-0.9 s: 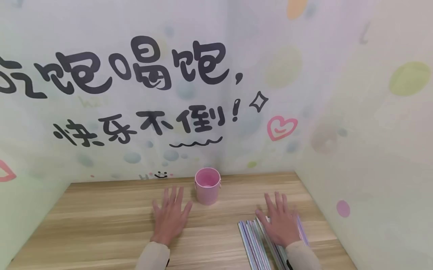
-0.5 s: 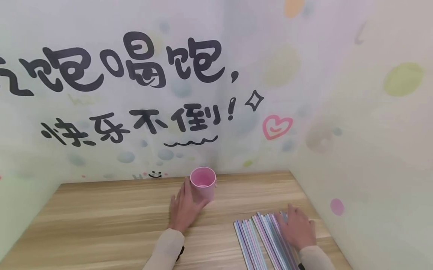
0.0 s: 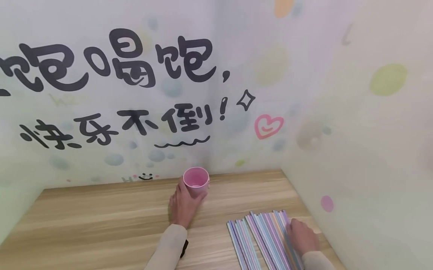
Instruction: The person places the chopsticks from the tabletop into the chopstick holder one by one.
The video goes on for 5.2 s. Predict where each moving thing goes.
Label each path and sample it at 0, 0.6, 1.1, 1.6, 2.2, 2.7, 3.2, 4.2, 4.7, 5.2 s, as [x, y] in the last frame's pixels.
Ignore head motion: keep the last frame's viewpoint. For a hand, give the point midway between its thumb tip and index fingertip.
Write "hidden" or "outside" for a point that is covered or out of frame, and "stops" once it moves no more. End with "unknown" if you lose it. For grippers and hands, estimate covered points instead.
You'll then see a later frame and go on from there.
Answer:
pink cup-shaped holder: [196, 182] [196, 188] [199, 209] [203, 228] [204, 232] stops
purple chopstick: [292, 233] [292, 233] [292, 238] [292, 224] [251, 196] [218, 196] [207, 210] [203, 211] stops
left hand: [195, 184] [193, 189] [196, 209] [201, 229] [201, 233] stops
right hand: [289, 228] [292, 230] [294, 230] [293, 225] [261, 188] [225, 186] [208, 203] [237, 205] [278, 217] [289, 227]

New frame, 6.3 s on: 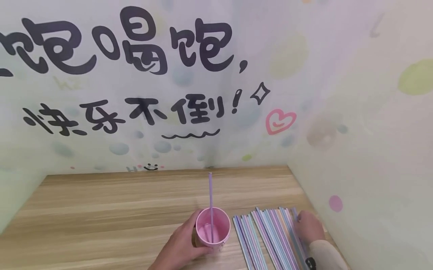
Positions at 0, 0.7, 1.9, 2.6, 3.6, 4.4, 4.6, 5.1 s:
periwinkle blue chopstick: [302, 238] [270, 194] [219, 205] [214, 208] stops
pink chopstick: hidden hidden [297, 240] [297, 240] [297, 240] [299, 239] [299, 239] [289, 214]
right hand: [296, 221] [276, 175] [218, 193] [233, 194] [290, 217] [293, 221] [293, 220] [284, 189]

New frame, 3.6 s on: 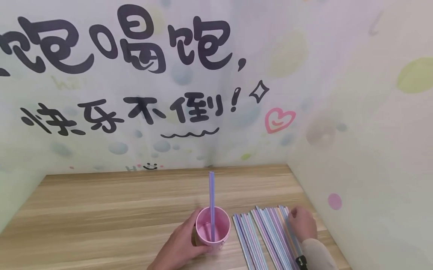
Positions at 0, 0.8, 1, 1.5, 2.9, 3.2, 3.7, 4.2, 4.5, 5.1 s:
pink chopstick: [296, 238] [298, 237] [298, 237] [288, 212] [231, 191] [223, 202] [216, 205] stops
right hand: [290, 215] [293, 219] [293, 218] [283, 187] [235, 160] [226, 170] [216, 186] [230, 187] [251, 195] [290, 215]

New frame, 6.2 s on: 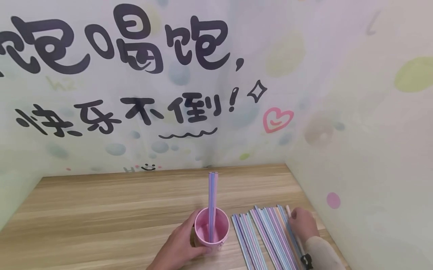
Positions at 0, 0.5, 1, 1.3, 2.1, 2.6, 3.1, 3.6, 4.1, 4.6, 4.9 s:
pinkish white chopstick: [297, 235] [287, 210] [261, 191] [248, 184] [220, 204] [216, 206] stops
right hand: [291, 217] [281, 189] [265, 160] [256, 155] [221, 186] [222, 187] [248, 194] [276, 204] [287, 208] [288, 217] [288, 218]

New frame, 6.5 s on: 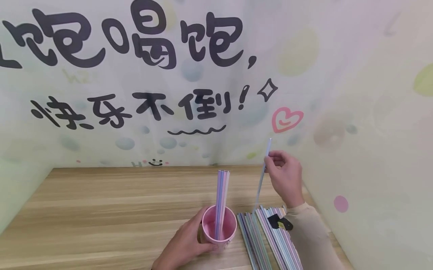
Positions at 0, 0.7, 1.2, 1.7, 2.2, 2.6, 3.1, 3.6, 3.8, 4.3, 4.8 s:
light blue chopstick: [263, 173] [230, 196] [226, 204] stops
light blue chopstick: hidden hidden [295, 236] [295, 236] [295, 236] [295, 236] [295, 236] [298, 236] [299, 236] [299, 232] [277, 210]
right hand: [265, 156] [234, 174] [226, 188] [243, 194] [269, 200] [284, 209] [290, 219] [293, 222] [294, 225] [293, 220] [274, 189]

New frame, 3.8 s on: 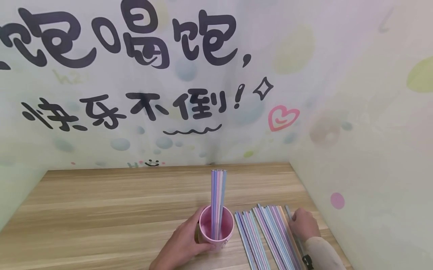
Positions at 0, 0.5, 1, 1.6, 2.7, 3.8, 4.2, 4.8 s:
light blue chopstick: [296, 235] [296, 232] [273, 209] [245, 182] [221, 204] stops
right hand: [291, 224] [291, 219] [270, 189] [248, 157] [222, 191] [267, 204] [282, 210] [287, 219]

